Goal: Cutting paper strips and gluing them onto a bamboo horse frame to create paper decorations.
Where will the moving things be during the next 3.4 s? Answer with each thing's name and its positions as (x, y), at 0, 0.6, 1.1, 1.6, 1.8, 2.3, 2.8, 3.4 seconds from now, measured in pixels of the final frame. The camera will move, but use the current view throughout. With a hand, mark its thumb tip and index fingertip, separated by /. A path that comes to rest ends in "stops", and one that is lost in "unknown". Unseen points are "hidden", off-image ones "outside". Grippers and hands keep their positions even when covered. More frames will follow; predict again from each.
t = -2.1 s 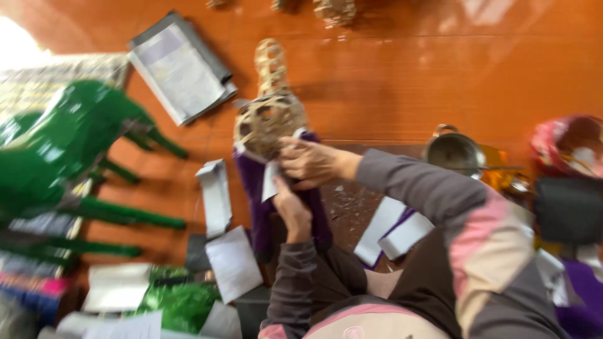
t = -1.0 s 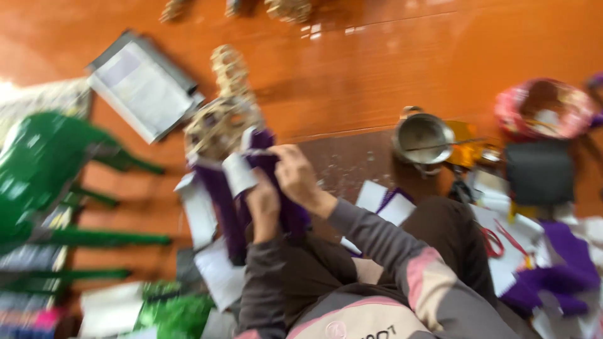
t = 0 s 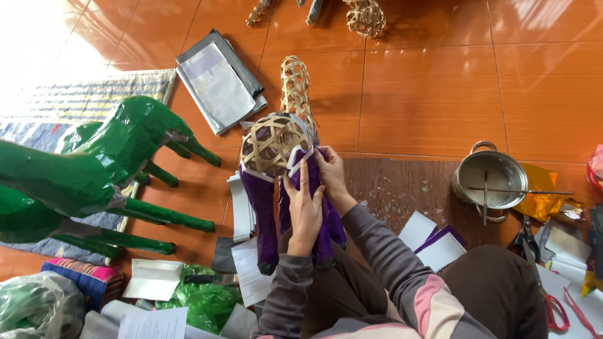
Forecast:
bamboo horse frame with purple legs: (278, 155) (278, 156) (277, 154) (276, 152) (271, 149) (273, 149) (251, 144) (251, 144)
short purple paper strip with white back: (306, 168) (304, 167) (304, 168) (301, 161) (294, 157) (297, 154) (268, 146) (268, 146)
left hand: (323, 187)/(303, 159) (322, 191)/(301, 160) (323, 191)/(304, 161) (324, 201)/(277, 181) (331, 220)/(288, 199) (332, 240)/(293, 218) (355, 271)/(352, 252) (364, 240)/(361, 231)
right hand: (316, 148)/(314, 150) (320, 150)/(316, 143) (310, 140)/(308, 149) (283, 164)/(309, 127) (278, 174)/(301, 125) (283, 164)/(311, 118) (405, 208)/(402, 201) (386, 234)/(386, 217)

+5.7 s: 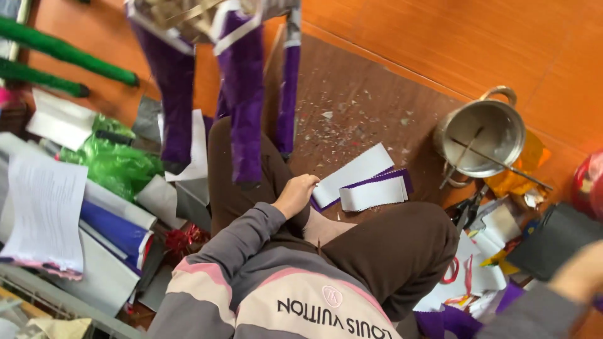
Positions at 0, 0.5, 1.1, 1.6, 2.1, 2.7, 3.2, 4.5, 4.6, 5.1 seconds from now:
left hand: (313, 185)/(316, 181) (236, 146)/(237, 143) (237, 148)/(238, 145) (262, 154)/(258, 143) (264, 153)/(258, 147) (267, 153)/(261, 147) (272, 157)/(263, 148) (346, 187)/(346, 181) (347, 186)/(347, 180) (329, 191)/(325, 167)
right hand: (566, 217)/(563, 218) (303, 124)/(290, 114) (315, 127)/(293, 122) (424, 164)/(440, 148) (330, 152)/(323, 140) (337, 149)/(319, 136) (391, 153)/(387, 143) (356, 198)/(364, 177) (358, 199)/(366, 180) outside

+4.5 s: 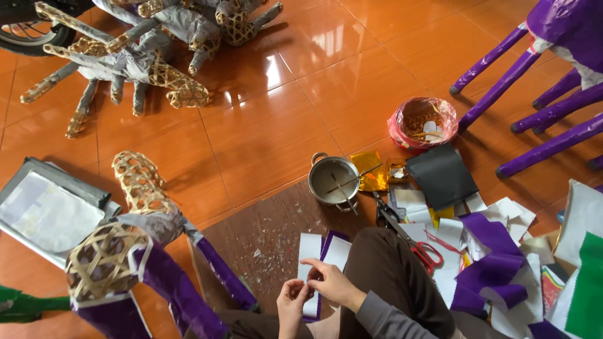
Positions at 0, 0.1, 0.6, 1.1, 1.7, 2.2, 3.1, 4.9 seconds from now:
long purple paper strip with white back: (309, 256) (309, 256) (309, 256) (309, 256) (286, 271) (281, 263) (283, 258) (277, 272)
thin wooden glue stick: (343, 194) (343, 194) (343, 194) (343, 194) (343, 194) (343, 194) (345, 181) (326, 206)
left hand: (305, 285)/(302, 281) (306, 284)/(303, 280) (312, 304)/(291, 289) (303, 298)/(297, 294) (289, 288)/(293, 284) (282, 282)/(287, 276) (287, 279)/(286, 270) (251, 306)/(253, 308)
right hand: (310, 283)/(300, 264) (312, 282)/(304, 264) (427, 129)/(438, 114) (384, 152)/(388, 132) (299, 301)/(289, 282) (299, 308)/(286, 291) (355, 195)/(355, 193) (335, 222)/(335, 210)

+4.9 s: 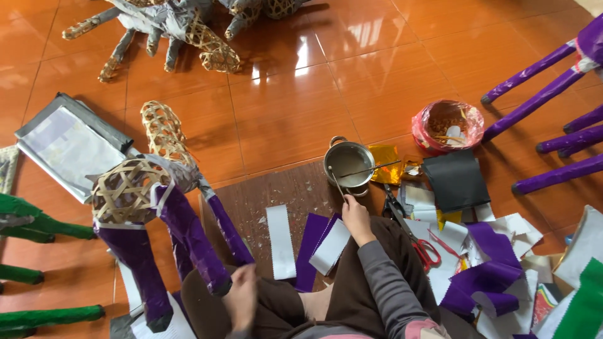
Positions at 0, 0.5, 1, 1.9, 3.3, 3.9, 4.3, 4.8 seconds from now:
long purple paper strip with white back: (281, 242) (281, 242) (281, 242) (284, 231) (289, 232) stops
thin wooden glue stick: (338, 186) (339, 183) (336, 180) (284, 215) (288, 220) (293, 217) (314, 198) (340, 176)
right hand: (344, 202)/(346, 191) (342, 203)/(343, 195) (344, 199)/(340, 193) (310, 227)/(304, 222) (314, 240)/(306, 226) (316, 237)/(307, 223) (336, 207)/(331, 197) (354, 195)/(356, 191)

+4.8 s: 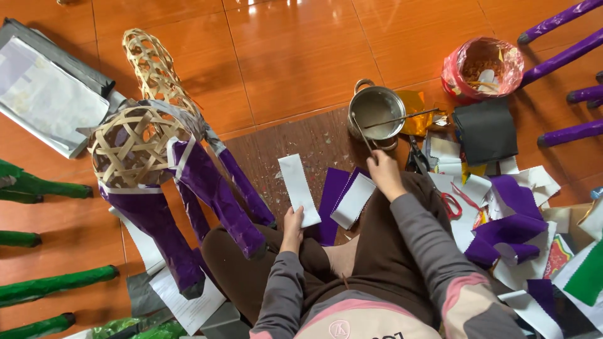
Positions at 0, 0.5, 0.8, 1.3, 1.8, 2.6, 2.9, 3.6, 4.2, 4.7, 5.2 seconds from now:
long purple paper strip with white back: (299, 189) (300, 187) (299, 189) (300, 184) (300, 182) (307, 176) (299, 194) (299, 196) (328, 221) (262, 220) (156, 179)
thin wooden glue stick: (363, 135) (331, 152) (312, 162) (328, 235) (344, 193) (368, 127) stops
left hand: (302, 204)/(302, 200) (306, 211)/(304, 203) (306, 214)/(305, 203) (300, 204)/(308, 198) (299, 202)/(307, 196) (311, 199)/(319, 196) (307, 199)/(315, 191) (287, 197)/(290, 186) (308, 219)/(294, 200) (227, 275)/(223, 272) (100, 218)/(111, 212)
right hand: (372, 154)/(374, 149) (356, 195)/(348, 189) (335, 189)/(328, 180) (354, 251)/(347, 243) (380, 223)/(375, 221) (307, 197)/(311, 196) (312, 194)/(315, 193) (334, 204)/(325, 184) (336, 212)/(335, 212) (303, 167)/(296, 169) (205, 138)/(201, 145)

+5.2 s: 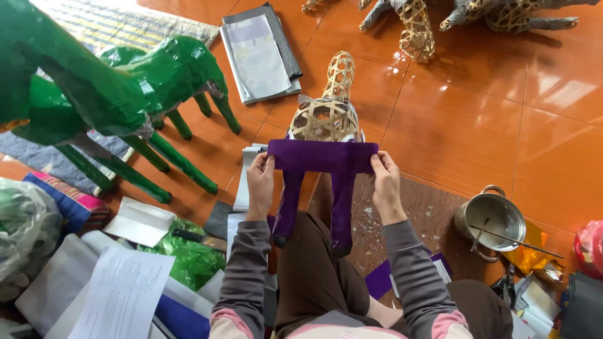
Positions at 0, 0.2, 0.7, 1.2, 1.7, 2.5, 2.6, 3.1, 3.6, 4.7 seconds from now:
bamboo horse frame with purple legs: (325, 137) (325, 137) (325, 137) (327, 134) (332, 137) (327, 140) (323, 136) (315, 118) stops
long purple paper strip with white back: (323, 156) (322, 156) (323, 155) (324, 154) (328, 157) (322, 153) (319, 150) (318, 134) stops
purple paper strip with serrated edge: (379, 280) (379, 280) (379, 280) (379, 280) (379, 280) (379, 280) (379, 280) (379, 280) (426, 248) (403, 228)
left hand: (273, 155)/(278, 156) (275, 153)/(280, 153) (279, 149)/(284, 151) (281, 139)/(296, 140) (288, 140)/(306, 142) (289, 141)/(302, 142) (286, 140)/(298, 139) (286, 219)/(294, 223) (365, 243)/(370, 243) (385, 247)/(380, 239)
right hand: (374, 153)/(367, 156) (373, 150)/(367, 152) (370, 148)/(363, 150) (367, 146)/(354, 147) (372, 153)/(349, 158) (399, 158)/(389, 144) (408, 169)/(397, 157) (389, 268)/(392, 264) (381, 272)/(383, 265) (418, 272)/(414, 267)

